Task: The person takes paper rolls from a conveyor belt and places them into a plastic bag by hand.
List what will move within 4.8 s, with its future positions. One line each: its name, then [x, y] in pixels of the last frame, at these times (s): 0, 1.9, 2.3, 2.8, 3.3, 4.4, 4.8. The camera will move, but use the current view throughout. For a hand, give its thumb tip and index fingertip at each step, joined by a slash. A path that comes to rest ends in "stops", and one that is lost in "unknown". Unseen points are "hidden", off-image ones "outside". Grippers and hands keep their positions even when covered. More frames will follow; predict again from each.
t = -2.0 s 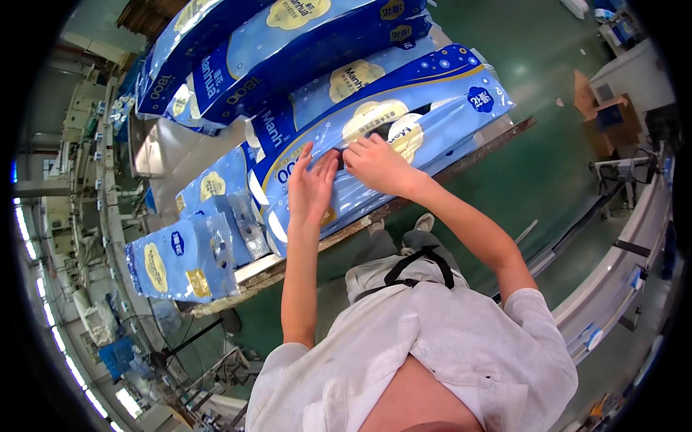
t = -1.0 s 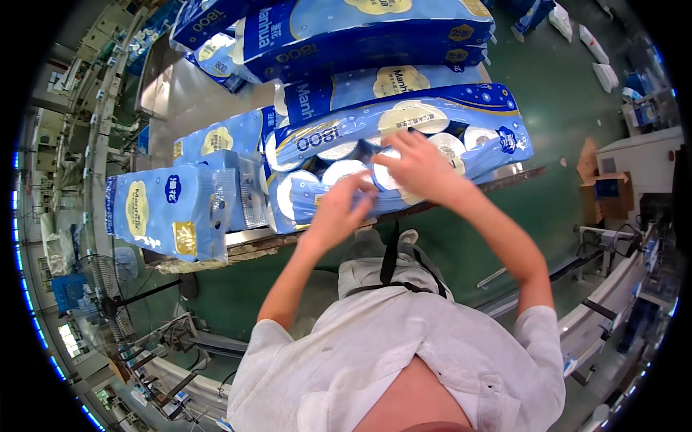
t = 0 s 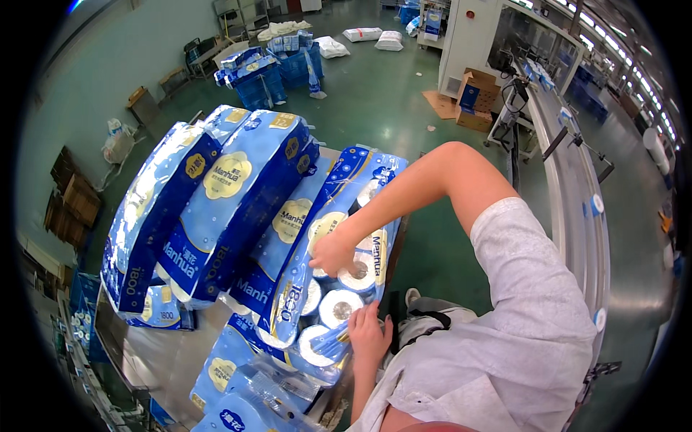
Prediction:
blue plastic toilet paper bag: [335, 254] [379, 249] [340, 264] [355, 226] [456, 187] [456, 187] [355, 239]
pair of blue-wrapped paper rolls: [344, 265] [597, 263] hidden hidden hidden hidden hidden
pair of blue-wrapped paper rolls: [336, 252] [336, 252] [338, 235] [407, 244] [595, 292] [590, 283] hidden
left hand: [387, 320]/[377, 302] [407, 241]/[392, 226] [405, 275]/[385, 265] [410, 296]/[404, 285] [496, 217]/[501, 212] [460, 229]/[457, 223] [373, 260]/[361, 259]
right hand: [355, 270]/[341, 270] [528, 222]/[526, 217] [353, 239]/[332, 242] [434, 219]/[413, 200] [601, 280]/[607, 291] [585, 273]/[582, 279] [497, 163]/[495, 161]

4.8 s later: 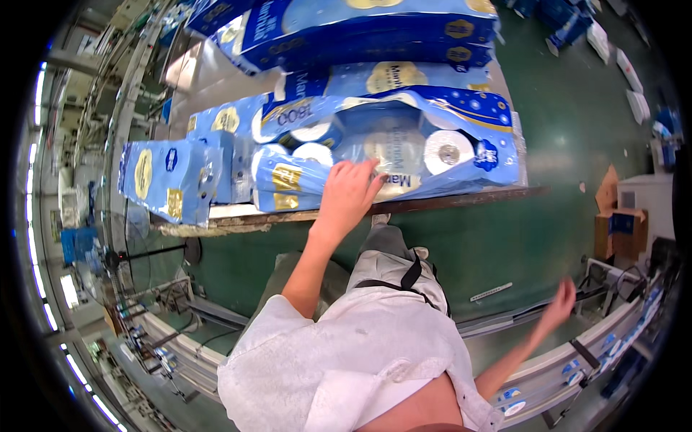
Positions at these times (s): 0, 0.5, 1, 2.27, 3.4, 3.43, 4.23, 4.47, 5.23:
blue plastic toilet paper bag: [384, 149] [395, 158] [388, 180] [410, 180] [368, 140] [370, 140] [379, 143] [398, 176] [515, 279]
pair of blue-wrapped paper rolls: [311, 145] [305, 145] [465, 180] hidden hidden hidden hidden hidden hidden
pair of blue-wrapped paper rolls: [267, 147] hidden hidden hidden [278, 144] [278, 144] [355, 142] [539, 322] outside
left hand: [384, 182]/[380, 168] [332, 217]/[338, 200] [324, 178]/[331, 166] [401, 221]/[410, 193] [289, 162]/[296, 165] [290, 160]/[298, 162] [256, 141]/[250, 135] [311, 62]/[321, 51] [480, 342]/[485, 340]
right hand: [558, 293]/[560, 289] [306, 162]/[300, 148] [481, 213]/[488, 193] [466, 244]/[471, 226] [308, 157]/[296, 136] [306, 162]/[292, 142] [338, 144]/[359, 117] [513, 313]/[535, 303] outside

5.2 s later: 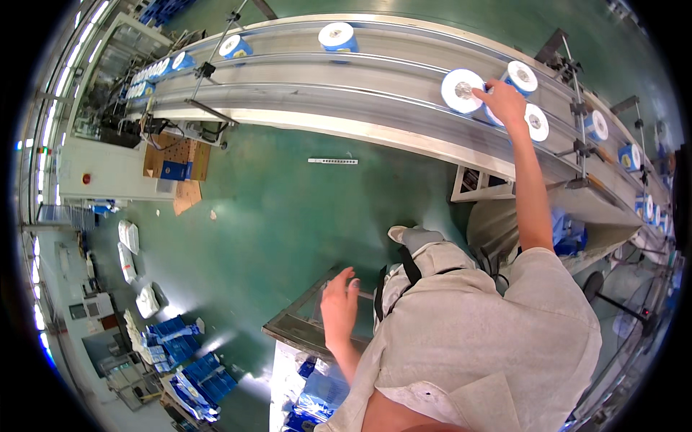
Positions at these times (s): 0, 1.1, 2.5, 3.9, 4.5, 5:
blue plastic toilet paper bag: [319, 400] [319, 400] outside [319, 398] [319, 398] [400, 418]
pair of blue-wrapped paper rolls: [481, 99] [325, 66] hidden hidden hidden hidden
pair of blue-wrapped paper rolls: [343, 417] [343, 417] [343, 417] [431, 47] hidden hidden
left hand: [355, 281]/[349, 270] [371, 342]/[363, 339] [389, 426]/[390, 425] [357, 298]/[351, 292] [327, 337]/[317, 332] [373, 394]/[374, 402]
right hand: [476, 92]/[488, 89] [309, 70]/[293, 52] [352, 421]/[345, 427] [442, 51]/[456, 37] [305, 198]/[303, 193] [337, 409]/[323, 412]

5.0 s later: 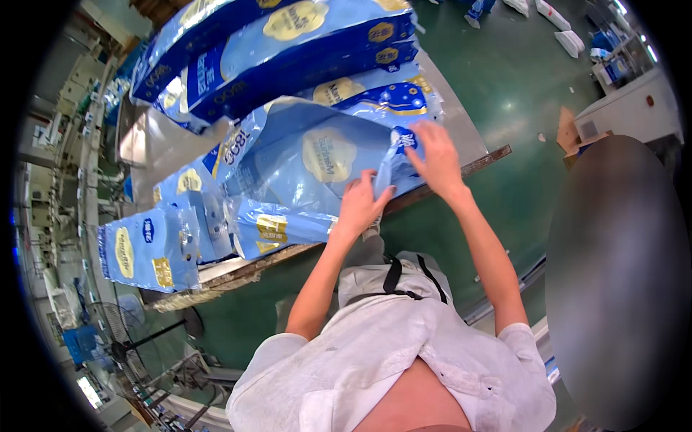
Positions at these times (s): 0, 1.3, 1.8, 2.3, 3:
blue plastic toilet paper bag: [319, 173] [316, 174] [330, 185] [324, 163] [317, 171]
single blue-wrapped paper roll: hidden [355, 168] [378, 164] [554, 233] [533, 378]
left hand: [390, 191]/[371, 173] [361, 107]/[368, 86] [330, 126]/[325, 114] [350, 127]/[346, 114] [306, 125]/[298, 122]
right hand: [416, 144]/[425, 123] [359, 172]/[343, 163] [358, 188]/[371, 146] [544, 248]/[574, 248] [544, 335]/[547, 336]

